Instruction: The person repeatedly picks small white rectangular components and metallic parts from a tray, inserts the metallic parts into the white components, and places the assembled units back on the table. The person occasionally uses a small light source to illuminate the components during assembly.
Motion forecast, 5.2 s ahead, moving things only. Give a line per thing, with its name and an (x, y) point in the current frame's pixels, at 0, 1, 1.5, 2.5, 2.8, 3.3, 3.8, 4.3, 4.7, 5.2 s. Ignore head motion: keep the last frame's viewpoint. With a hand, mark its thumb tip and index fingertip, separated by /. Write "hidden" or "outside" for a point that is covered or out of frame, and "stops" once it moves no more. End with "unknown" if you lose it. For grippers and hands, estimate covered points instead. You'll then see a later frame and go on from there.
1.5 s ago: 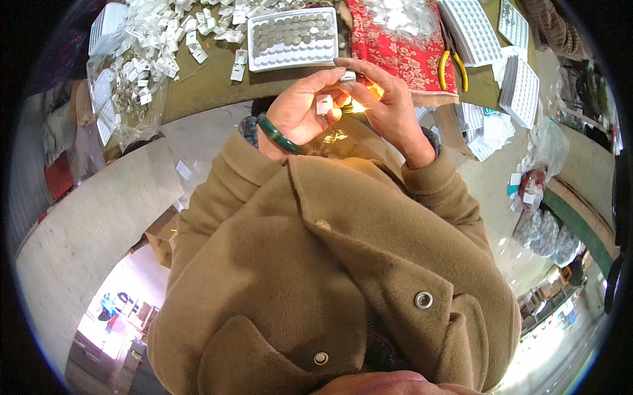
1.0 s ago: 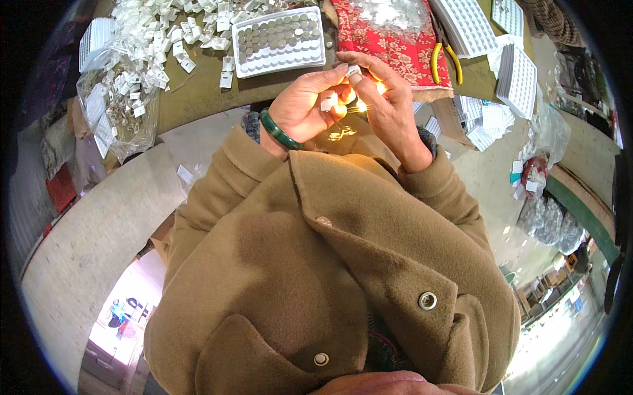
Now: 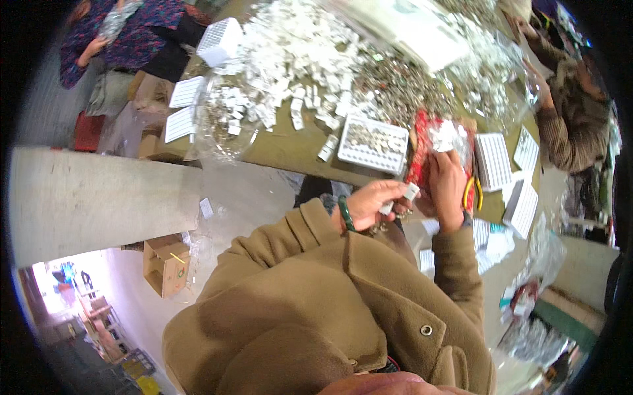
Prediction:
white plastic case with keychain light: (410, 192) (409, 192) (410, 180) (364, 178) (365, 171) (368, 174) (367, 171) (367, 172) (368, 173) (330, 143)
left hand: (402, 185)/(411, 193) (412, 197)/(410, 192) (406, 171)/(410, 182) (357, 168)/(364, 178) (353, 163)/(364, 175) (361, 167)/(369, 177) (357, 164)/(363, 174) (359, 163)/(364, 176) (362, 165)/(366, 177) (324, 141)/(336, 139)
right hand: (434, 157)/(434, 156) (440, 171)/(438, 167) (418, 181)/(417, 179) (376, 175)/(378, 171) (376, 171)/(377, 171) (378, 173)/(379, 169) (379, 172)/(377, 170) (379, 173)/(380, 171) (379, 174)/(378, 171) (417, 114)/(416, 110)

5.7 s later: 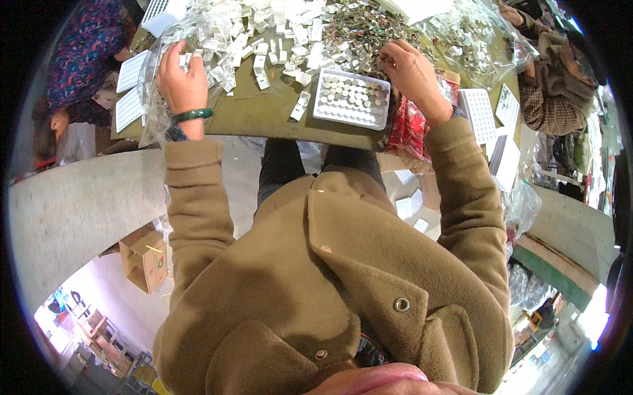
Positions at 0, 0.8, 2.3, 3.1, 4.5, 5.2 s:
white hinged plastic case: (300, 106) hidden (301, 104) (319, 142) (329, 119) (322, 126)
metal keychain light with clasp: hidden (369, 87) (353, 146) (337, 137) (337, 146) (332, 140)
left hand: (192, 53)/(185, 39) (367, 94)/(364, 88) (299, 108)/(292, 101) (314, 134)/(320, 136) (322, 128)/(322, 111) (321, 125)/(328, 123)
right hand: (387, 61)/(383, 52) (377, 87)/(375, 83) (353, 133)/(354, 130) (336, 137)/(337, 137) (337, 134)/(334, 134) (337, 140)/(332, 123)

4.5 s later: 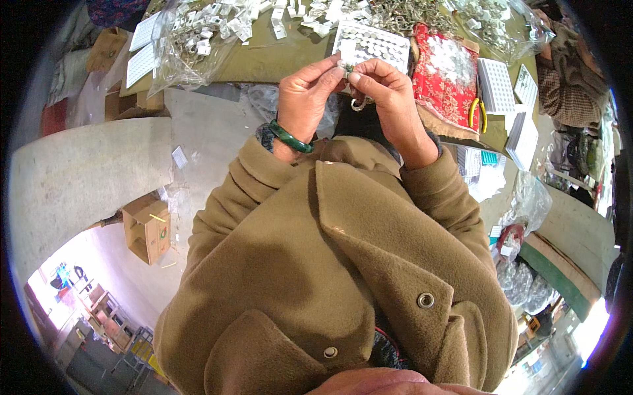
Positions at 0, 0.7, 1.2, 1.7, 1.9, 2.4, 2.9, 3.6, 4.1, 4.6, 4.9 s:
white hinged plastic case: (347, 59) (339, 67) (332, 60) (351, 69) (360, 81) (377, 95) (376, 64) (377, 67) (378, 73) (367, 65) (366, 65)
metal keychain light with clasp: (354, 91) (349, 85) (352, 78) (370, 98) (377, 102) (383, 125) (386, 92) (385, 93) (379, 86) (372, 80) (378, 94)
silver button battery: hidden hidden hidden hidden hidden hidden (394, 60) (384, 68) hidden hidden hidden
left hand: (339, 71)/(340, 56) (338, 70)/(346, 71) (324, 62)/(337, 62) (339, 72)/(354, 71) (354, 85)/(363, 82) (372, 103)/(379, 103) (369, 71)/(376, 71) (371, 71)/(376, 68) (371, 79)/(376, 77) (359, 66)/(366, 69) (359, 68)/(365, 73)
right hand: (355, 76)/(352, 77) (354, 83)/(350, 67) (361, 80)/(364, 76) (376, 90)/(380, 84) (406, 81)/(406, 77) (406, 61)/(406, 54) (402, 63)/(399, 57) (389, 69)/(395, 64) (388, 85)/(386, 80) (394, 66)/(390, 55) (389, 58)/(389, 55)

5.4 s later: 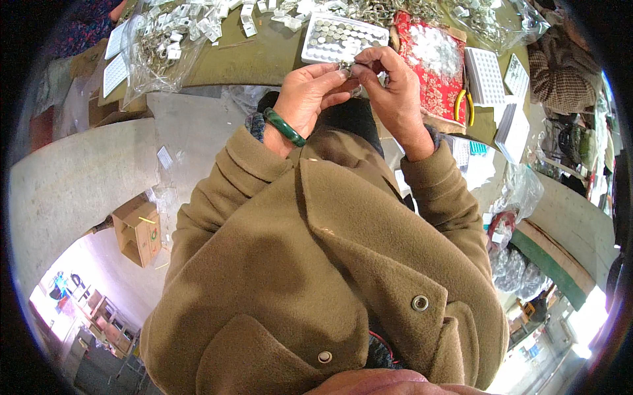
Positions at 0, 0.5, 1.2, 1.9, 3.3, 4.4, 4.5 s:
white hinged plastic case: (346, 68) (341, 69) (343, 56) (349, 78) (360, 87) (383, 92) (383, 92)
metal keychain light with clasp: (356, 91) (354, 90) (352, 89) (355, 108) (360, 112) (386, 117) (386, 117)
left hand: (341, 71)/(348, 70) (333, 72)/(343, 70) (328, 67)/(340, 65) (335, 78)/(350, 82) (345, 80)/(361, 90) (358, 74)/(380, 100) (360, 75)/(381, 101)
right hand: (361, 69)/(362, 62) (355, 70)/(352, 66) (350, 53)/(348, 54) (354, 67)/(335, 63) (372, 84)/(357, 73) (380, 100)/(378, 85) (381, 101)/(378, 85)

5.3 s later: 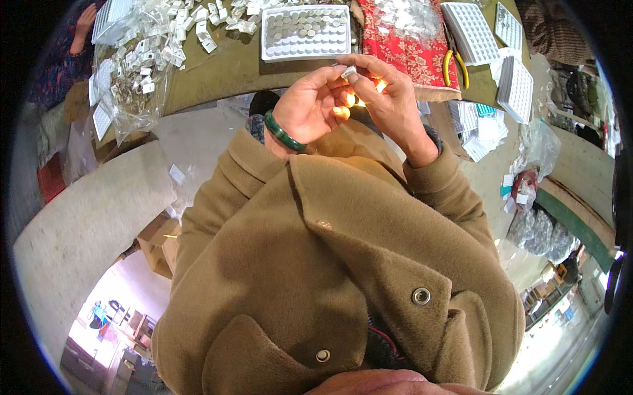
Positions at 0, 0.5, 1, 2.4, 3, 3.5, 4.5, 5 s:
white hinged plastic case: (349, 73) (361, 89) (365, 87) (383, 49) (386, 52) (389, 52) (345, 71) (343, 75)
metal keychain light with clasp: (356, 99) (352, 101) (349, 104) (365, 79) (368, 80) (373, 81) (340, 99) (324, 110)
left hand: (332, 66)/(345, 72) (359, 88)/(370, 97) (361, 91)/(372, 91) (372, 40)/(386, 52) (378, 43)/(386, 56) (379, 43)/(390, 54) (342, 63)/(347, 78) (335, 64)/(343, 74)
right hand: (355, 77)/(344, 59) (381, 68)/(373, 59) (399, 40)/(403, 37) (402, 51)/(412, 57) (407, 59)/(414, 57) (421, 57)/(410, 45) (361, 71)/(363, 70) (360, 78)/(361, 71)

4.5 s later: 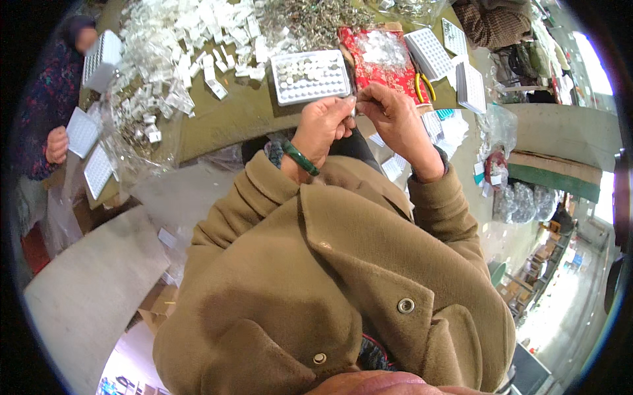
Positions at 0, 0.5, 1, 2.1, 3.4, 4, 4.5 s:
white hinged plastic case: (352, 106) (348, 110) (317, 101) hidden hidden hidden hidden
metal keychain light with clasp: (349, 130) (338, 140) hidden hidden hidden hidden hidden
metal keychain light with clasp: hidden hidden hidden hidden (365, 43) (357, 74) (352, 102)
left hand: (351, 99)/(355, 111) (341, 102)/(348, 109) (311, 93)/(322, 93) (333, 49)/(336, 29) (349, 49)/(351, 51) (348, 84)/(346, 82) (277, 86)/(277, 78)
right hand: (365, 104)/(365, 103) (362, 110)/(361, 104) (338, 38)/(335, 31) (377, 38)/(371, 30) (377, 50)/(381, 43) (359, 76)/(361, 72) (362, 80)/(364, 77)

